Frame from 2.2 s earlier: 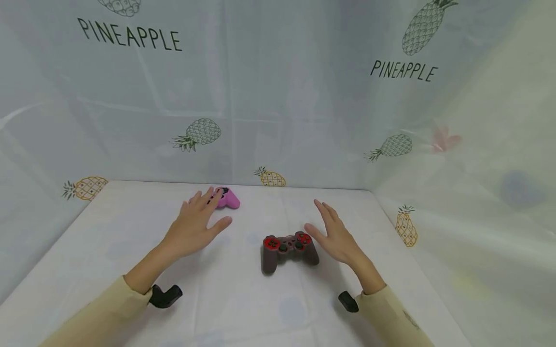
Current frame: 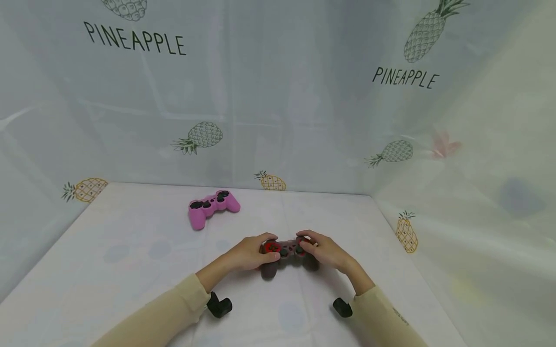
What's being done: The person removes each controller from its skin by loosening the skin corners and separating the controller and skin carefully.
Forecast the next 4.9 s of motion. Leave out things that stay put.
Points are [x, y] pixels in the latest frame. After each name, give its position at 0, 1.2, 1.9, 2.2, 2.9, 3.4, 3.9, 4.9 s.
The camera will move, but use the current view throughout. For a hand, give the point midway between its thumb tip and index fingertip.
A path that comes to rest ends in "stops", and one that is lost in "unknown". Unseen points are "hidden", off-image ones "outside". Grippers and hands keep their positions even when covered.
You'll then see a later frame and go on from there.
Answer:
red game controller: [289, 251] [256, 239] [254, 245] [253, 248] [248, 253] [246, 259] stops
gray silicone controller skin: [289, 253] [256, 242] [254, 250] [253, 252] [250, 257] [248, 262] stops
left hand: [279, 251] [245, 241] [240, 250] [241, 251] [238, 255] [235, 263] stops
right hand: [300, 242] [274, 239] [271, 247] [271, 251] [266, 261] [263, 267] [260, 263] [260, 258]

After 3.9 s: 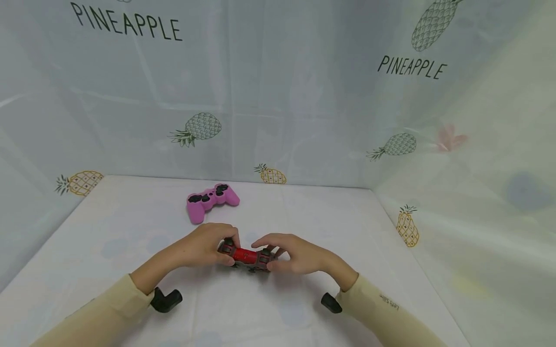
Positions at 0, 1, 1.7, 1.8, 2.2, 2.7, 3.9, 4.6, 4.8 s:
red game controller: [245, 256] [245, 258] [245, 261] [245, 261] [246, 261] [245, 260] [249, 251] [253, 243] [253, 243]
gray silicone controller skin: [247, 259] [248, 261] [248, 264] [247, 264] [248, 264] [248, 263] [251, 255] [254, 248] [254, 249]
left hand: [233, 261] [233, 263] [232, 268] [231, 268] [231, 267] [231, 266] [233, 258] [242, 247] [242, 247]
right hand: [260, 259] [261, 254] [260, 260] [259, 259] [262, 259] [260, 257] [273, 247] [279, 241] [280, 240]

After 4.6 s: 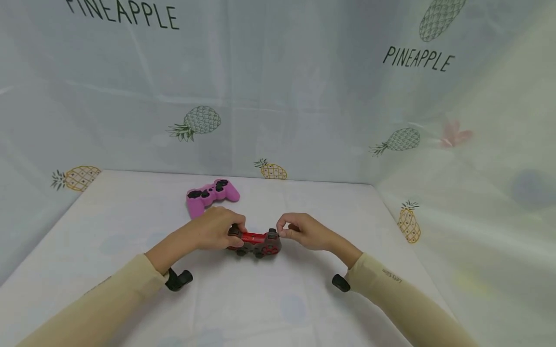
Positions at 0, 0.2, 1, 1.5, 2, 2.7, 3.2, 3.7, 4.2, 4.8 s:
right hand: [280, 238] [280, 238] [277, 237] [270, 239] [269, 239] [274, 238] [285, 244] [284, 242] stops

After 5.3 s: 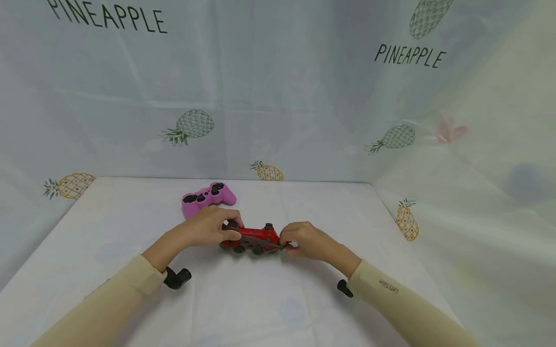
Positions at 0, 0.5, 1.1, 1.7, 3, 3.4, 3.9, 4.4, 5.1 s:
red game controller: [251, 237] [251, 237] [250, 237] [250, 238] [254, 244] [259, 247] [258, 249] [259, 251] [257, 253]
gray silicone controller skin: [252, 244] [251, 243] [250, 244] [249, 245] [249, 250] [252, 252] [252, 255] [251, 256] [248, 258]
left hand: [240, 237] [239, 236] [240, 238] [240, 240] [242, 253] [247, 258] [250, 253] [248, 252] [245, 258]
right hand: [287, 250] [284, 252] [283, 246] [261, 239] [258, 250] [265, 252] stops

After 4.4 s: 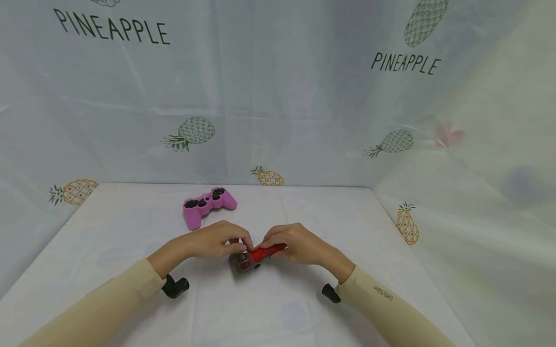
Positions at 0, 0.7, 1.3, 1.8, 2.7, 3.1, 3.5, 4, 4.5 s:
left hand: [249, 255] [245, 262] [243, 260] [239, 260] [233, 244] [234, 244] [235, 242] [245, 240] [250, 247]

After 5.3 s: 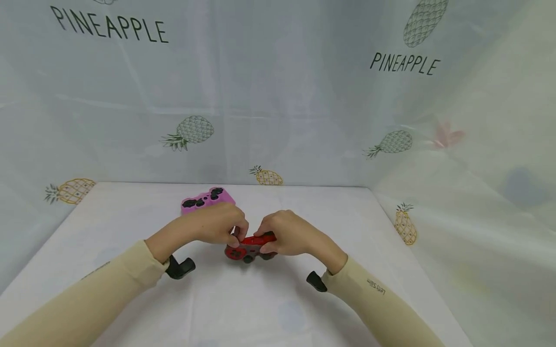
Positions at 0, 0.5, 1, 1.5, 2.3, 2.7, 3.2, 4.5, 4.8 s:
red game controller: [253, 244] [251, 245] [253, 247] [255, 247] [256, 246] [257, 246] [256, 240] [256, 236] [253, 230]
gray silicone controller skin: [251, 250] [250, 252] [253, 253] [253, 253] [254, 253] [254, 255] [255, 250] [256, 244] [253, 238]
left hand: [236, 249] [234, 252] [235, 251] [230, 251] [219, 261] [219, 264] [223, 257] [231, 250] [228, 241]
right hand: [259, 250] [258, 249] [262, 251] [263, 253] [263, 250] [264, 250] [264, 240] [281, 245] [280, 241]

